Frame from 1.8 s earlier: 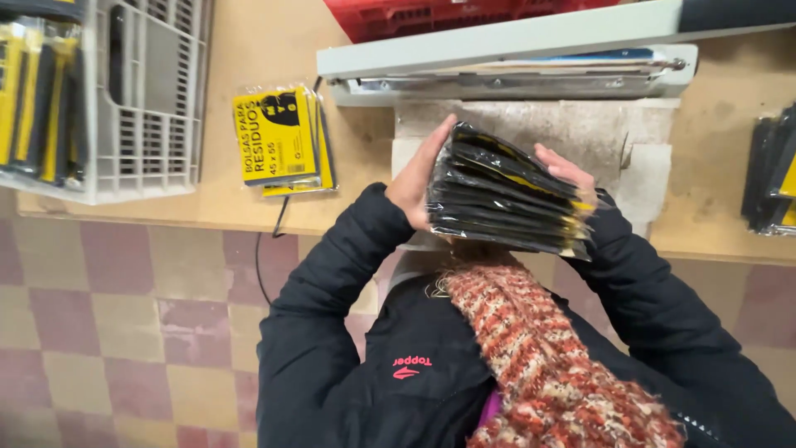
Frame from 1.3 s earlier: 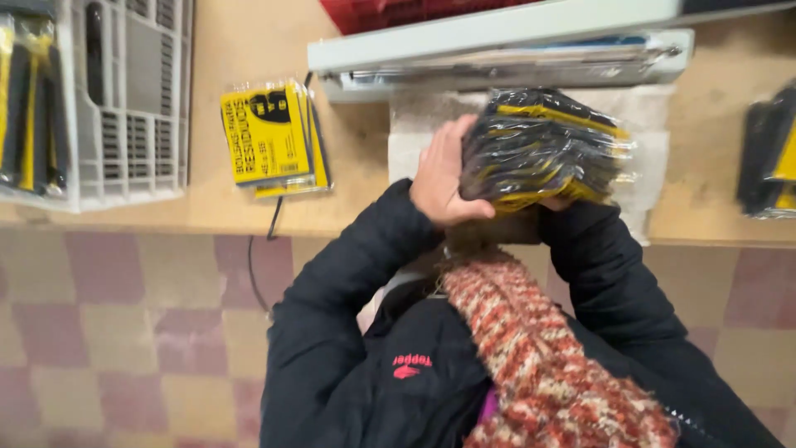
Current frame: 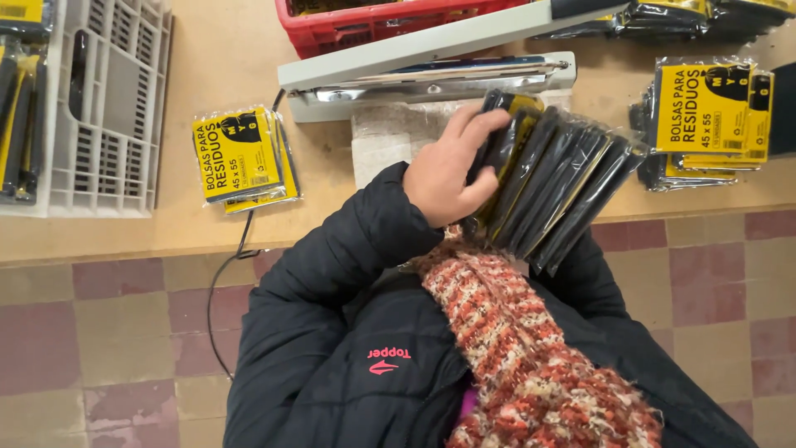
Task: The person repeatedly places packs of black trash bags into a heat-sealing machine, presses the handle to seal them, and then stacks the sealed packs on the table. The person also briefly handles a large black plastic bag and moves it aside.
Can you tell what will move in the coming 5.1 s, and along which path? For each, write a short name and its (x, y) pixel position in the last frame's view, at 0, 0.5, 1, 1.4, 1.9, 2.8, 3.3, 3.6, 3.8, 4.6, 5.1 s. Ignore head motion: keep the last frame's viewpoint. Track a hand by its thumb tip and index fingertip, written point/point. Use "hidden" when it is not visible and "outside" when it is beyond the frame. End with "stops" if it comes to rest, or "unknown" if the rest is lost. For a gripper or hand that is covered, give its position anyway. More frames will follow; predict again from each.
stack of yellow-labelled trash bag packs: (550, 180) (542, 177) (539, 177) (538, 177) (539, 177) (536, 204) (590, 241) (662, 288) (711, 316) outside outside
left hand: (489, 172)/(505, 110) (496, 174)/(516, 108) (517, 184)/(519, 105) (503, 178)/(519, 106) (518, 187)/(520, 106) (525, 226)/(521, 148) (578, 231)/(593, 194) (650, 268)/(675, 236) (701, 292)/(726, 260) outside (685, 308)/(677, 306)
right hand: (571, 197)/(551, 179) (569, 210)/(550, 189) (563, 216)/(547, 193) (540, 158)/(526, 136) (530, 159)/(518, 136) (534, 220)/(530, 193) (577, 256)/(593, 238) (642, 299)/(661, 286) (699, 327)/(736, 313) outside outside

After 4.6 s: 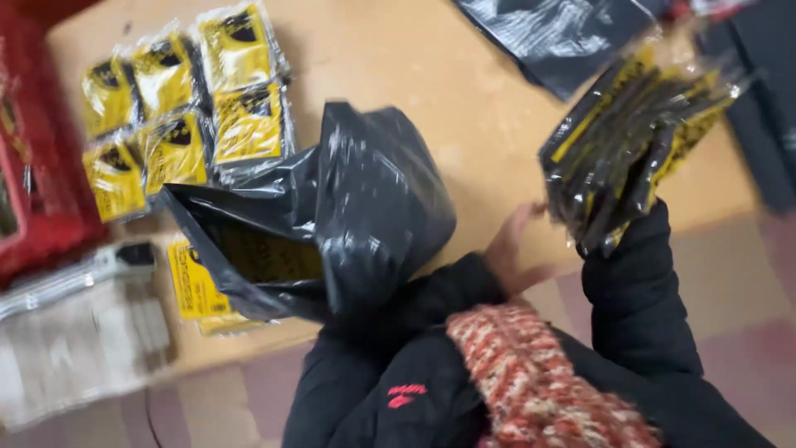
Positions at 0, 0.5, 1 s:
stack of yellow-labelled trash bag packs: (634, 137) outside (353, 1)
left hand: (550, 268)/(533, 207) (474, 311)/(480, 307) (480, 350)/(470, 345)
right hand: (601, 160)/(583, 133) outside outside

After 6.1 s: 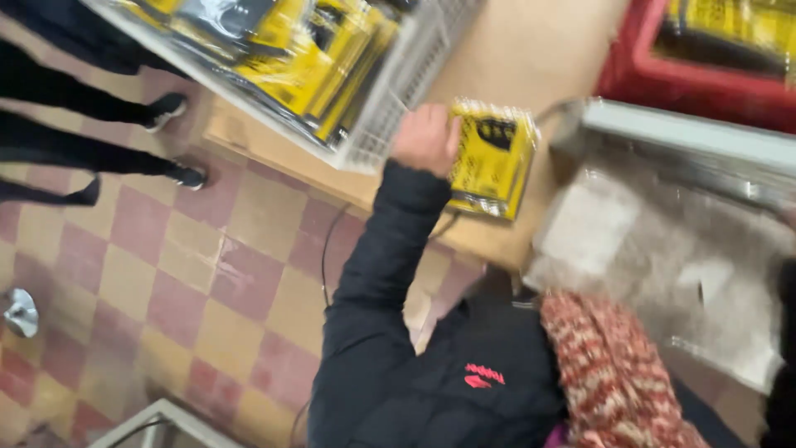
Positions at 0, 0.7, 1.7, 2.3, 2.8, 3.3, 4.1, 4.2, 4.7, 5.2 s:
grey heat sealer with lever handle: (709, 147) (709, 147) (709, 147) (709, 147) (709, 147) (709, 147) (709, 147) (709, 147) (709, 147) (724, 216)
yellow-labelled trash bag pack: (489, 156) (535, 212) (626, 309) (617, 309) (622, 305) (678, 291) (678, 280) (682, 280) (693, 278) (689, 272)
left hand: (448, 118)/(436, 112) (481, 164)/(480, 158) (564, 240)/(568, 236) (551, 238)/(553, 238) (561, 236)/(562, 233) (620, 220)/(610, 208) (604, 213)/(597, 204) (603, 213)/(596, 205) (606, 209)/(592, 205) (607, 204)/(596, 201)

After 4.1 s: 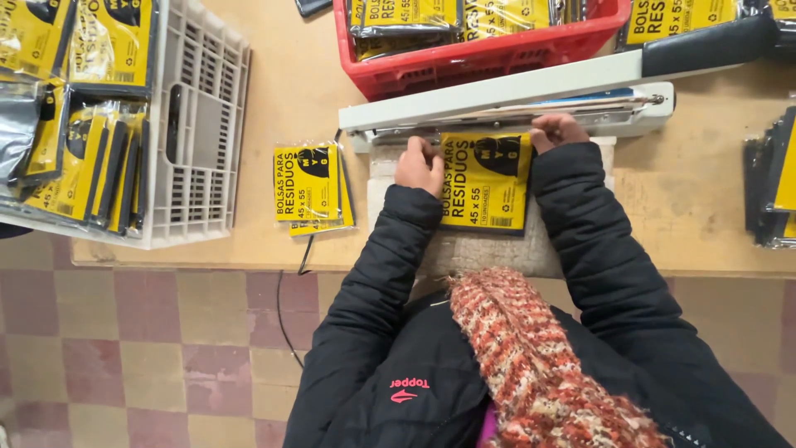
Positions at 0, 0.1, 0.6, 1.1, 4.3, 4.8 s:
yellow-labelled trash bag pack: (483, 180) (484, 179) (484, 174) (482, 170) (475, 163) (475, 163)
left hand: (437, 154)/(427, 149) (437, 154)/(427, 151) (438, 149)/(425, 152) (436, 146)/(425, 147) (339, 186)/(325, 168) (159, 179)/(96, 179)
right hand: (533, 128)/(539, 123) (535, 125)/(539, 119) (537, 126)/(547, 122) (508, 77)/(521, 73) unknown

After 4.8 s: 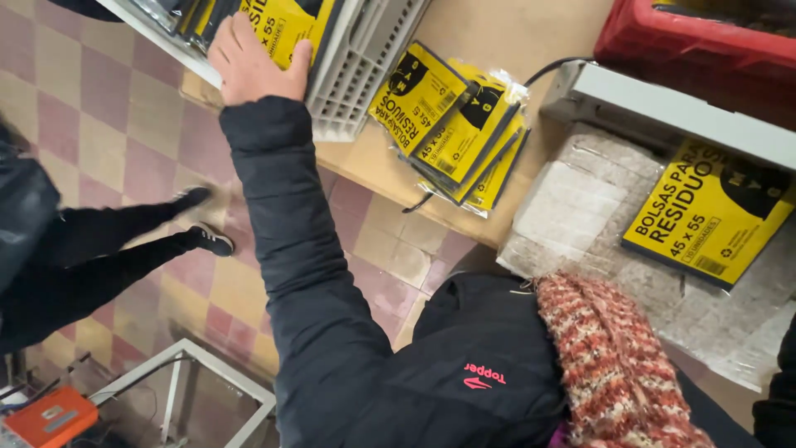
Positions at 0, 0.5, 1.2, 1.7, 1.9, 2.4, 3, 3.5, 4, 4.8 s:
grey heat sealer with lever handle: hidden (724, 131) (714, 131) (714, 131) (714, 131) (714, 131) (714, 131) (714, 131) (714, 131) (676, 120)
yellow-labelled trash bag pack: (706, 212) (706, 212) (752, 251) outside outside stops
yellow-labelled trash bag pack: (417, 100) (417, 100) (417, 100) (374, 77) (407, 66) (643, 235) (648, 225) (627, 184) (636, 179) (640, 199)
yellow-labelled trash bag pack: (465, 127) (465, 127) (465, 127) (465, 127) (465, 127) (465, 127) (465, 127) (465, 127) (465, 127) (420, 80)
left hand: (299, 42)/(238, 12) (588, 192)/(582, 162) (586, 232)/(609, 198) (378, 105)/(361, 73) (394, 101)/(394, 76) (577, 192)/(578, 151) (597, 170)/(595, 166) (596, 122)/(578, 123) (594, 124)/(587, 119) (433, 109)/(424, 81)

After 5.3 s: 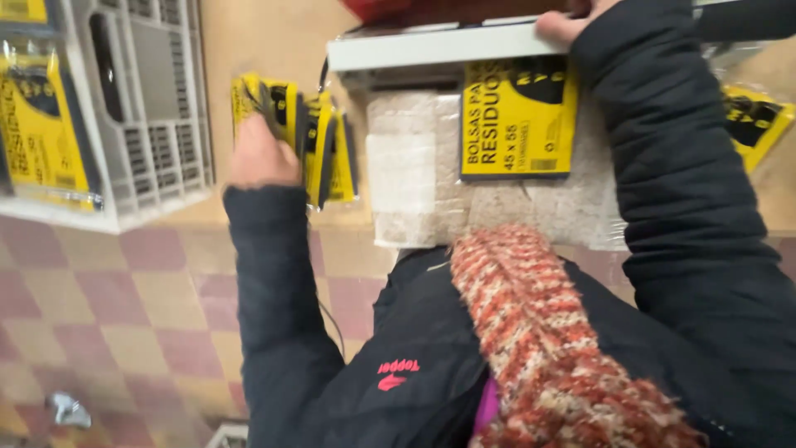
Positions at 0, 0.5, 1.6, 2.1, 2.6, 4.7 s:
grey heat sealer with lever handle: (516, 45) (539, 53) (503, 49) (503, 49) (503, 49) (533, 48)
yellow-labelled trash bag pack: (519, 118) (519, 118) (652, 132) (679, 187) stops
yellow-labelled trash bag pack: (255, 112) (452, 182) (454, 184) (467, 166) (475, 140) (507, 112)
yellow-labelled trash bag pack: (284, 118) (284, 118) (284, 118) (284, 118) (284, 118) (431, 167)
left hand: (276, 141)/(268, 126) (427, 160)/(389, 130) (396, 135)/(399, 133) (420, 112)/(422, 106) (433, 101)/(416, 106) (414, 142)/(371, 121)
right hand: (611, 9)/(635, 5) (551, 33)/(582, 21) (681, 125)/(715, 115) (510, 121)/(514, 110) (528, 77)/(552, 72) (562, 44)/(570, 41)

